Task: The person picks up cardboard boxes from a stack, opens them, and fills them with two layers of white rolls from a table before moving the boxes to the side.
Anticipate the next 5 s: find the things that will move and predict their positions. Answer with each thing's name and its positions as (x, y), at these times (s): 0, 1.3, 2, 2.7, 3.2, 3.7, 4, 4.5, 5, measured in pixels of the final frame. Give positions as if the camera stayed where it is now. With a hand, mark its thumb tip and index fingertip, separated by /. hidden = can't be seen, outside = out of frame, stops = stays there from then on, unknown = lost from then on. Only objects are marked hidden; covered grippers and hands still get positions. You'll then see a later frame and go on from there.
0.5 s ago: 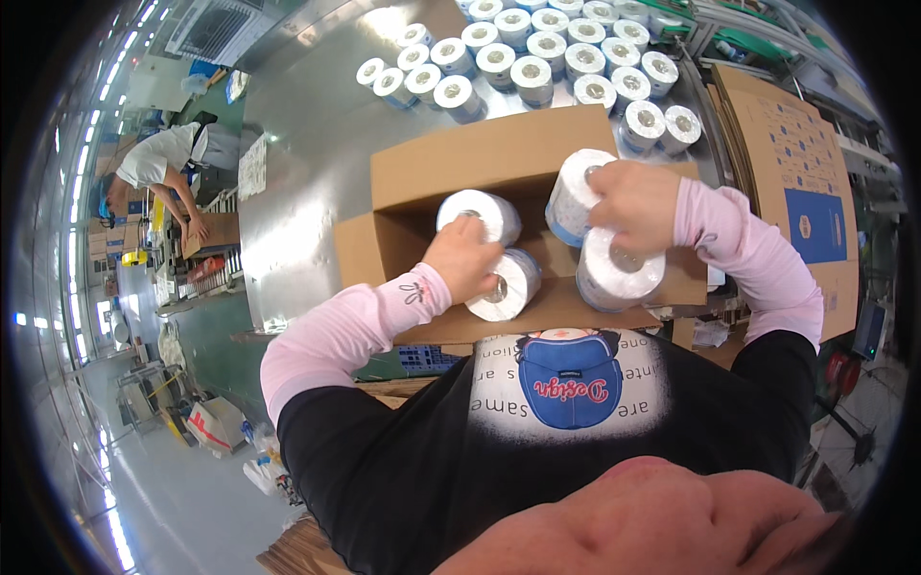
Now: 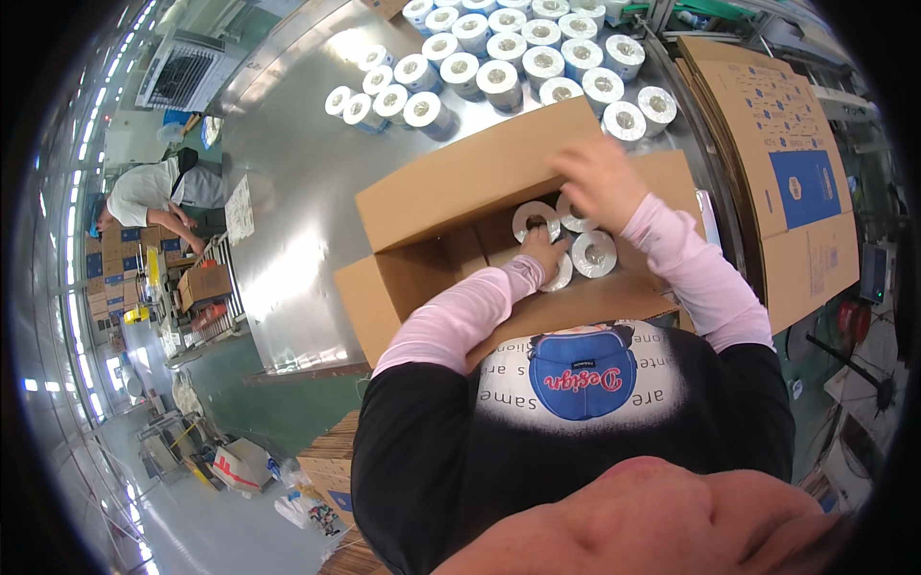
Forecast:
pair of white rolls: (544, 244) (506, 249) stops
pair of white rolls: (580, 92) (550, 106) (399, 251) (436, 300) (436, 300) (436, 300) (436, 300) (436, 300) hidden
pair of white rolls: (639, 116) (613, 175) (586, 155) (468, 274) (468, 274) (468, 274) (468, 274) (468, 274) hidden
pair of white rolls: hidden hidden (400, 122) (400, 122) (400, 122) (461, 86) (460, 90) (387, 113) (407, 297)
pair of white rolls: hidden hidden hidden (595, 91) (595, 91) (590, 98) (610, 187) (610, 72) (457, 270)
left hand: (554, 259)/(560, 241) (555, 125)/(555, 112) (376, 248)/(387, 218) (441, 273)/(451, 243) (510, 135)/(503, 115) (481, 102)/(464, 89) (476, 102)/(461, 95) (370, 132)/(375, 119) (420, 311)/(428, 288)
right hand: (576, 195)/(558, 168) (606, 198)/(607, 187) (585, 131)/(563, 121) (511, 192)/(488, 168) (600, 119)/(584, 98) (591, 112)/(583, 102) (605, 215)/(605, 192) (581, 100)/(574, 82) (462, 292)/(441, 275)

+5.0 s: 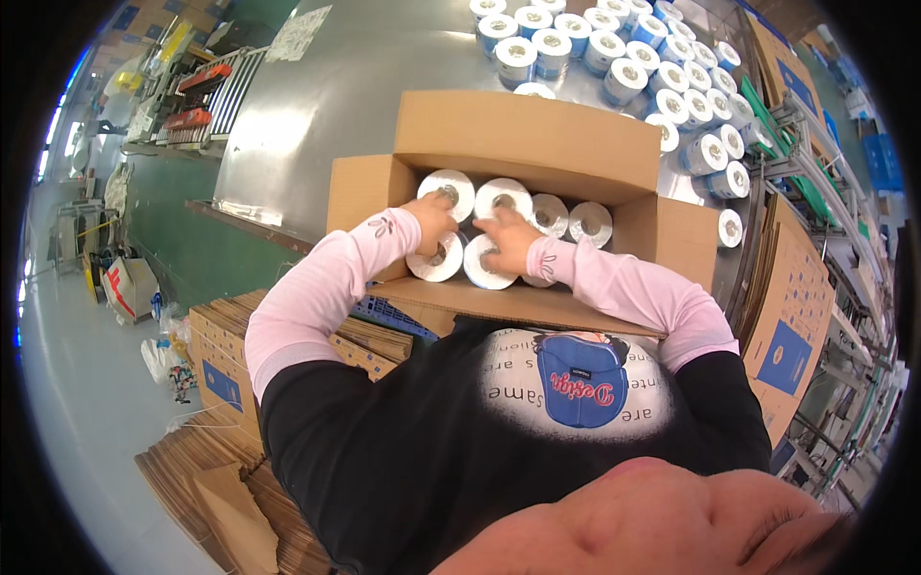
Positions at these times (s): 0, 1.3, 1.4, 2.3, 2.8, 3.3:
pair of white rolls: (524, 75) (504, 83) (508, 91) (553, 232) stops
pair of white rolls: (712, 165) (650, 199) (650, 208) (604, 232) (591, 232) (591, 232)
left hand: (435, 245)/(453, 228) (510, 95)/(512, 84) (518, 94)/(513, 83) (539, 197)/(561, 177) (593, 126)/(590, 114) (610, 113)/(606, 95)
right hand: (494, 254)/(480, 225) (636, 206)/(643, 195) (636, 221)/(645, 209) (596, 251)/(586, 227) (696, 199)/(703, 180) (677, 177)/(683, 168)

